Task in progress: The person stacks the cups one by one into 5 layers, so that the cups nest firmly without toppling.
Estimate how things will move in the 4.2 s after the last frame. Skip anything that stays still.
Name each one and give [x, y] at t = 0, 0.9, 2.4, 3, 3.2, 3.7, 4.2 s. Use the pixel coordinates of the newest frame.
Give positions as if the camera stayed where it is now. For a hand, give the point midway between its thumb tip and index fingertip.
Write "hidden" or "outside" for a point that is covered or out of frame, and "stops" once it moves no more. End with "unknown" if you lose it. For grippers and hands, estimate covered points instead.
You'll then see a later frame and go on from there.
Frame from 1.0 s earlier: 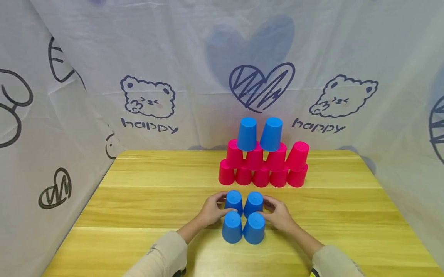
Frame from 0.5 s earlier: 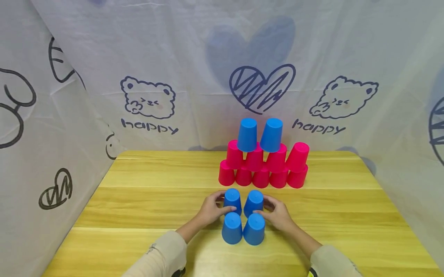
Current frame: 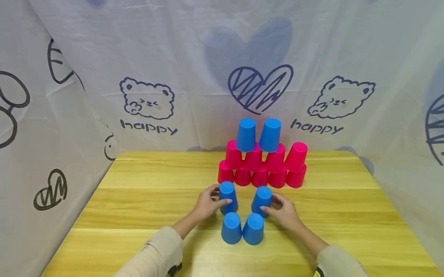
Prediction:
blue plastic cup: [228, 197] [224, 187] [226, 161] [228, 146] [230, 141] [239, 130] [242, 121]
blue plastic cup: [262, 201] [275, 190] [291, 167] [299, 145] [299, 140] [296, 135] [295, 136]
left hand: [226, 189] [222, 180] [224, 156] [225, 142] [228, 137] [234, 126] [238, 117]
right hand: [260, 196] [273, 187] [290, 163] [296, 143] [296, 137] [296, 133] [294, 134]

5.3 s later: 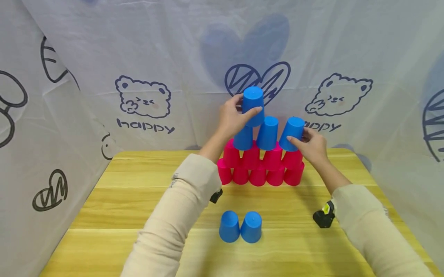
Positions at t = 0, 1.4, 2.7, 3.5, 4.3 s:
left hand: [249, 103] [254, 104] [223, 122] [213, 142] [210, 166]
right hand: [290, 132] [291, 133] [296, 142] [287, 160] [279, 173]

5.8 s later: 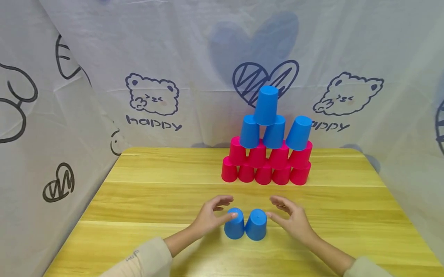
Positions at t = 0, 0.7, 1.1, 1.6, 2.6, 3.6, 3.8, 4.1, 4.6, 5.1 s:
blue plastic cup: [256, 225] [256, 225] [256, 225] [257, 225] [266, 215] [274, 193] [277, 189] [281, 181] [288, 165] [297, 149]
left hand: [232, 202] [235, 213] stops
right hand: [265, 201] [255, 216] [254, 218] [254, 217] [264, 209] [272, 189] [275, 185] [279, 177] [286, 162] [295, 148]

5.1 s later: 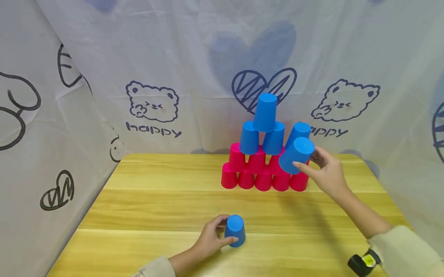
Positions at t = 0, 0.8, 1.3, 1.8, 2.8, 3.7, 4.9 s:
blue plastic cup: [235, 231] [235, 230] [232, 226] [228, 214] [227, 196] [229, 175] [235, 138]
blue plastic cup: [296, 155] [301, 128] [303, 120] [296, 111] [293, 112] stops
left hand: [234, 223] [235, 222] [231, 218] [226, 206] [226, 190] [227, 171] [232, 134]
right hand: [294, 153] [298, 126] [299, 117] [293, 110] stops

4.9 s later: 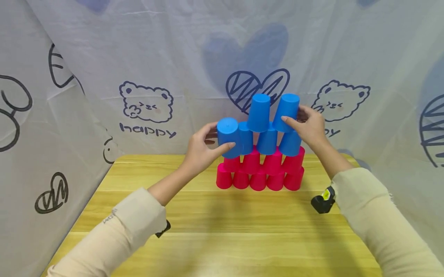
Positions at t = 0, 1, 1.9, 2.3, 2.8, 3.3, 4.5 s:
blue plastic cup: [230, 138] [237, 102] [237, 89] [243, 83] [256, 82] [263, 83] [276, 80]
left hand: [226, 134] [234, 99] [234, 87] [239, 80] [252, 79] [258, 79] [270, 77]

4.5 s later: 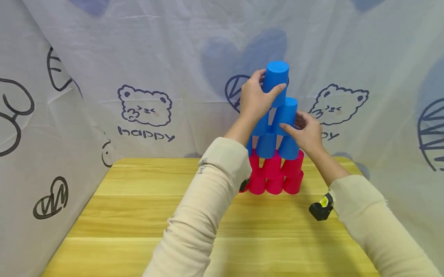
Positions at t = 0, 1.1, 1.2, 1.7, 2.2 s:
left hand: [269, 80] [269, 86] [269, 86] [251, 82] [229, 99]

